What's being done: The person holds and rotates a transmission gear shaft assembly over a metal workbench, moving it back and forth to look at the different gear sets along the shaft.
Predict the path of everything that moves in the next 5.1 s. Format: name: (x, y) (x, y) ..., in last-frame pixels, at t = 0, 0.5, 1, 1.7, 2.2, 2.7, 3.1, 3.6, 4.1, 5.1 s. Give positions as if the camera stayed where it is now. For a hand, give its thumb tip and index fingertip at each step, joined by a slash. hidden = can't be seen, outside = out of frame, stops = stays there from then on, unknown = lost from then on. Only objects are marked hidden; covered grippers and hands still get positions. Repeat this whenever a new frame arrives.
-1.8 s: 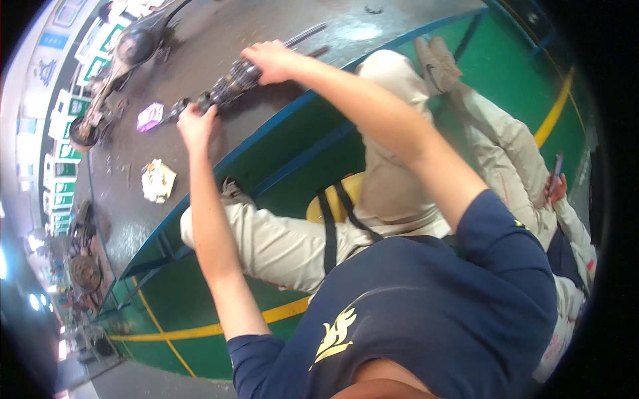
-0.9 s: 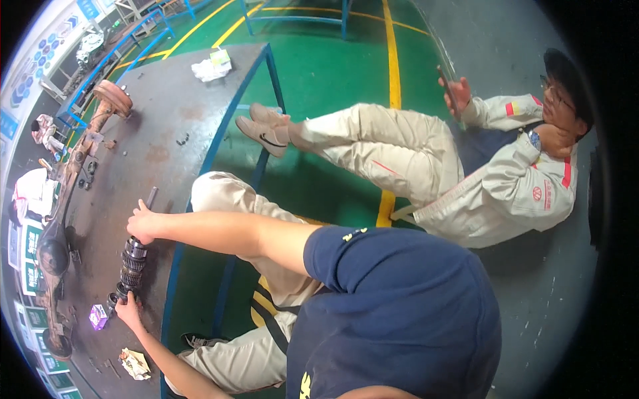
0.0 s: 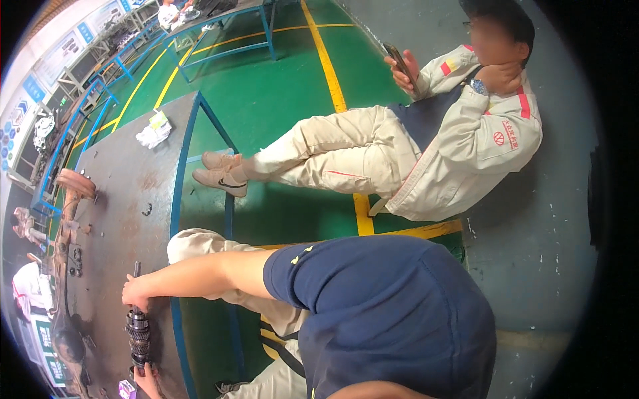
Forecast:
long transmission gear shaft assembly: (138, 331) (139, 325) (141, 320) (142, 315) (142, 316) (143, 322) (141, 329) stops
dark metal synchronizer ring: hidden hidden hidden (139, 343) (141, 349) (142, 354) (141, 360) (138, 356) (139, 361) (136, 367)
left hand: (143, 361)/(142, 365) (139, 352)/(141, 360) (144, 347)/(141, 347) (146, 346)/(143, 348) (147, 343)/(144, 348) (144, 349)/(139, 350) (145, 356)/(142, 359) (144, 354)/(135, 355) (139, 355)/(139, 361) (136, 361)/(135, 368)
right hand: (148, 314)/(134, 306) (151, 310)/(140, 302) (155, 307)/(148, 302) (149, 299)/(134, 295) (153, 295)/(134, 292) (152, 306)/(138, 301) (148, 307)/(136, 301) (145, 303)/(138, 299) (151, 316)/(139, 308) (149, 307)/(141, 303)

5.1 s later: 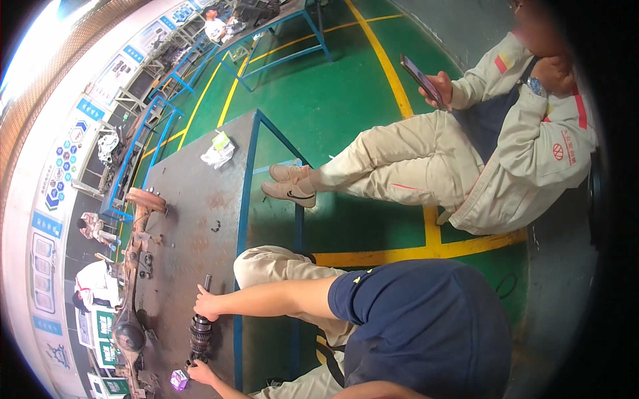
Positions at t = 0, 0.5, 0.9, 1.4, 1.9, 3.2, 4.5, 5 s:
left hand: (193, 361)/(191, 366) (186, 364)/(188, 371) (189, 368)/(183, 373) (190, 375)/(187, 378) (193, 371)/(186, 375) (199, 373)/(196, 375) (203, 359)/(194, 357) (206, 367)/(204, 370)
right hand: (212, 316)/(205, 311) (213, 313)/(207, 308) (212, 313)/(205, 307) (201, 306)/(194, 300) (205, 311)/(195, 305) (213, 325)/(205, 320) (200, 315)/(191, 312) (212, 333)/(188, 324)

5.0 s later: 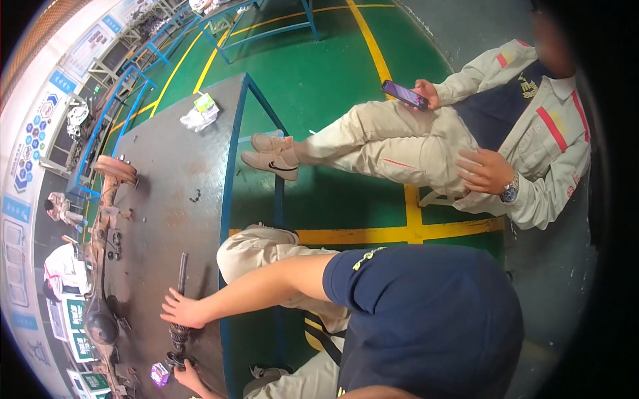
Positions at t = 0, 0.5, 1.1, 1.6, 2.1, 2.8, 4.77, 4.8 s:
long transmission gear shaft assembly: (180, 327) (179, 318) (180, 305) (181, 311) (182, 313) (179, 318) stops
left hand: (186, 360)/(184, 363) (191, 355)/(189, 359) (183, 349)/(181, 353) (182, 360)/(177, 359) (184, 358)/(173, 358) (187, 347)/(165, 340) (195, 339)/(169, 328) (196, 340)/(170, 329)
right hand: (190, 322)/(163, 314) (193, 300)/(175, 295) (191, 288)/(171, 285) (189, 300)/(175, 290) (189, 296)/(176, 292) (180, 286)/(169, 290) (189, 295)/(183, 295) (189, 297)/(183, 297)

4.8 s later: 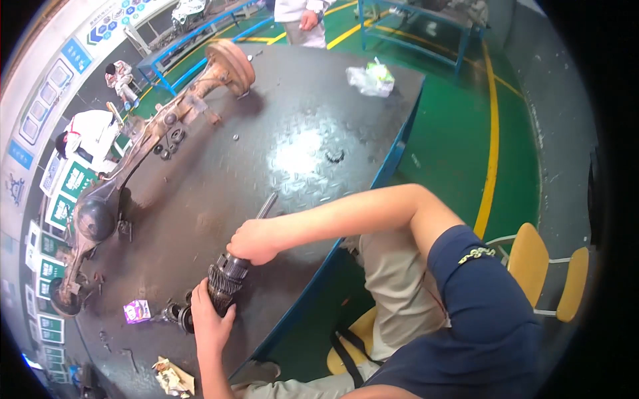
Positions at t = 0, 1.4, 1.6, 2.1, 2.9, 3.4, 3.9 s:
long transmission gear shaft assembly: (227, 275) (236, 269) (233, 274) (230, 264) (229, 261) (244, 276) (237, 275)
left hand: (231, 308)/(206, 280) (230, 300)/(216, 285) (229, 309)/(208, 290) (228, 292)/(204, 271) (225, 289)/(203, 269) (241, 307)/(221, 284) (232, 309)/(210, 284)
right hand: (256, 256)/(246, 251) (267, 245)/(250, 231) (262, 250)/(244, 236) (272, 237)/(248, 223) (274, 226)/(254, 213) (284, 240)/(269, 231) (270, 254)/(237, 240)

